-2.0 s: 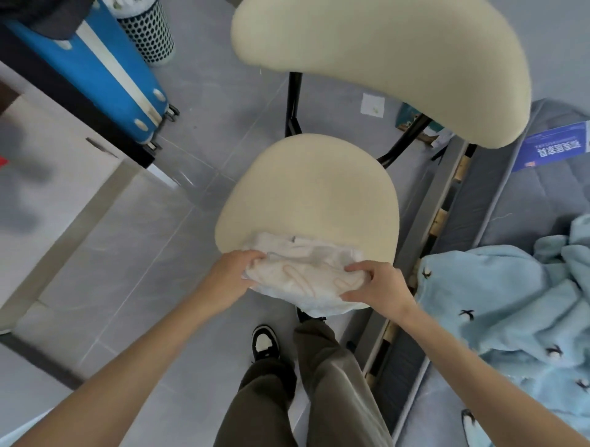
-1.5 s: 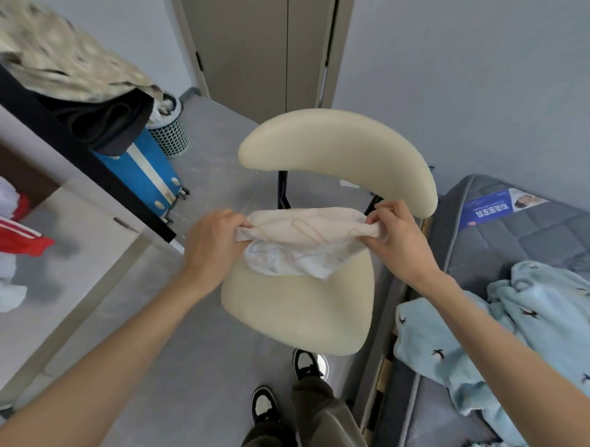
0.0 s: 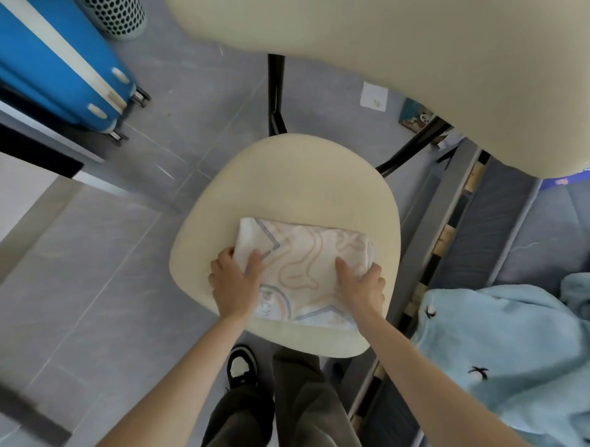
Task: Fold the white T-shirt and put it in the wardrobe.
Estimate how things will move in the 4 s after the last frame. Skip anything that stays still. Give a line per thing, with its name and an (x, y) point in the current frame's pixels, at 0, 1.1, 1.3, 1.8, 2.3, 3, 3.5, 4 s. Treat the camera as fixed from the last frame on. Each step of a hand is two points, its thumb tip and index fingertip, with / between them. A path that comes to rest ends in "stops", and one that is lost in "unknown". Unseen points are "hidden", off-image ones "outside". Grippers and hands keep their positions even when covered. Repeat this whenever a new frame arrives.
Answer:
white printed T-shirt: (302, 273) outside hidden hidden hidden hidden hidden hidden
left hand: (257, 250)/(237, 252) outside unknown
right hand: (340, 258)/(366, 265) (104, 319)/(144, 323) outside unknown

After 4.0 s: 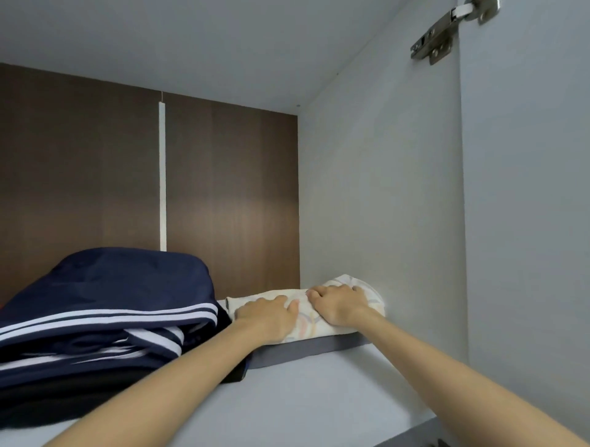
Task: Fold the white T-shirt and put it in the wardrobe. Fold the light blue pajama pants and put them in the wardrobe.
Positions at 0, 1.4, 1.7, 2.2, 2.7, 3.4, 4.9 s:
white printed T-shirt: (306, 315) (332, 349) stops

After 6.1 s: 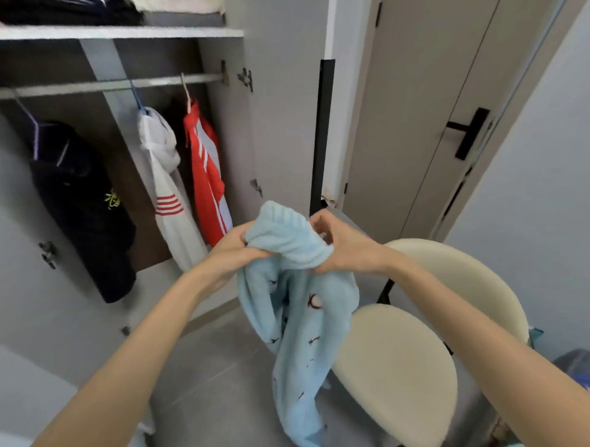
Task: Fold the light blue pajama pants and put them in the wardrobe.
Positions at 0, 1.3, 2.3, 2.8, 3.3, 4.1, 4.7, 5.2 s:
light blue pajama pants: (300, 309) (169, 337) (190, 318) (177, 328) (163, 319) (258, 270) (311, 266) (367, 231)
left hand: (283, 249)/(282, 228) (75, 295)/(65, 294) (150, 262)/(144, 245) (155, 285)/(152, 265) (110, 271)/(103, 259) (241, 226)/(225, 223) (313, 196)/(302, 195) (361, 162)/(367, 157)
right hand: (307, 272)/(307, 238) (250, 231)/(237, 236) (207, 240)/(190, 258) (202, 302)/(165, 270) (192, 236)/(192, 224) (301, 201)/(292, 198) (342, 180)/(333, 176) (404, 151)/(398, 147)

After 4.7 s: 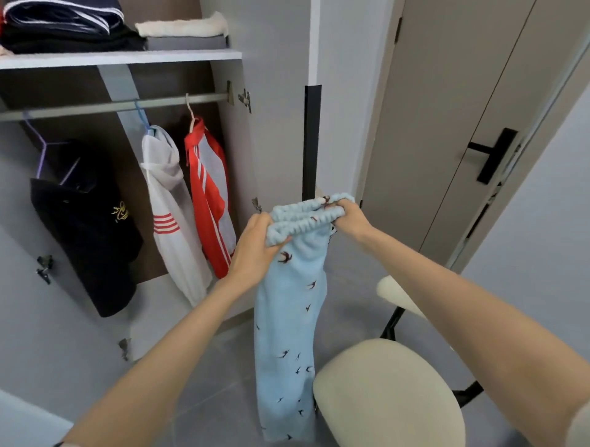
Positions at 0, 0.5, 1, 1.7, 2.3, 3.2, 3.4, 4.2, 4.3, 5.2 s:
light blue pajama pants: (290, 309) (360, 274) (396, 257) (516, 402) (470, 421) (413, 416) (411, 424) outside (445, 446) (402, 403)
left hand: (291, 235)/(276, 235) (348, 199)/(352, 196) (404, 213)/(382, 204) outside outside (429, 430)/(445, 422) (427, 434)/(439, 422) outside outside (404, 413)/(412, 398)
right hand: (333, 214)/(323, 210) (405, 185)/(398, 181) (439, 192)/(425, 185) outside outside outside outside outside outside (419, 428)/(440, 419)

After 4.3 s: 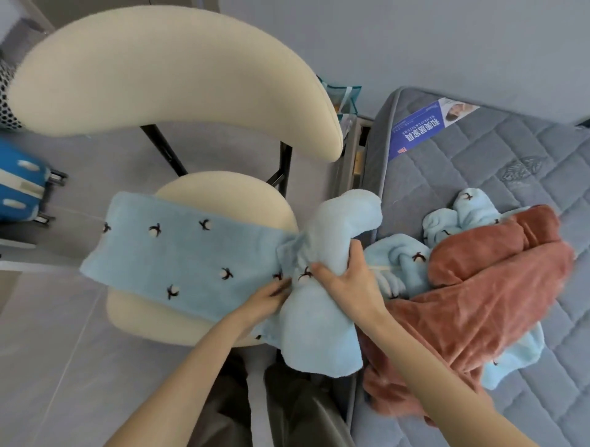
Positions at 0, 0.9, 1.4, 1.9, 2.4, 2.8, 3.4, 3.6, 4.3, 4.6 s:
light blue pajama pants: (263, 275) (222, 259) (225, 266) (217, 282) (185, 291) (191, 287) (188, 288) (179, 290) outside hidden
left hand: (295, 290)/(300, 276) (220, 262)/(221, 237) (202, 269)/(211, 245) (185, 286)/(194, 275) (147, 264)/(133, 235) (159, 264)/(143, 238) (142, 269)/(106, 248) (126, 276)/(92, 259) unknown
right hand: (312, 262)/(335, 248) (240, 267)/(255, 236) (256, 277)/(284, 267) (190, 263)/(218, 238) (175, 270)/(172, 240) (178, 271)/(186, 242) (177, 269)/(208, 231) (165, 268)/(188, 227) outside unknown

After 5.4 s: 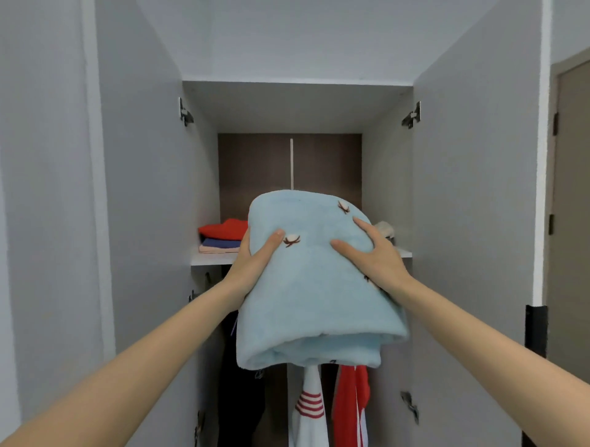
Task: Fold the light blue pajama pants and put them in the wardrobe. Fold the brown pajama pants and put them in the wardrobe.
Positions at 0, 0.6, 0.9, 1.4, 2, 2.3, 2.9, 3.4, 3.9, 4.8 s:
light blue pajama pants: (309, 281) (285, 205) (255, 200) (233, 217) (233, 218) (231, 211) (231, 211) (231, 211) (231, 211) hidden
left hand: (283, 230)/(273, 219) (269, 172)/(266, 172) (248, 167)/(237, 168) (234, 189)/(232, 189) (232, 191)/(232, 185) (246, 188)/(247, 181) (270, 211)/(269, 200) (269, 259)/(270, 243) (382, 391)/(384, 360) unknown
right hand: (333, 238)/(353, 214) (299, 178)/(309, 171) (273, 180)/(282, 177) (252, 201)/(254, 203) (252, 200)/(251, 199) (266, 195)/(264, 193) (296, 215)/(293, 212) (310, 258)/(306, 253) (456, 400)/(446, 384) unknown

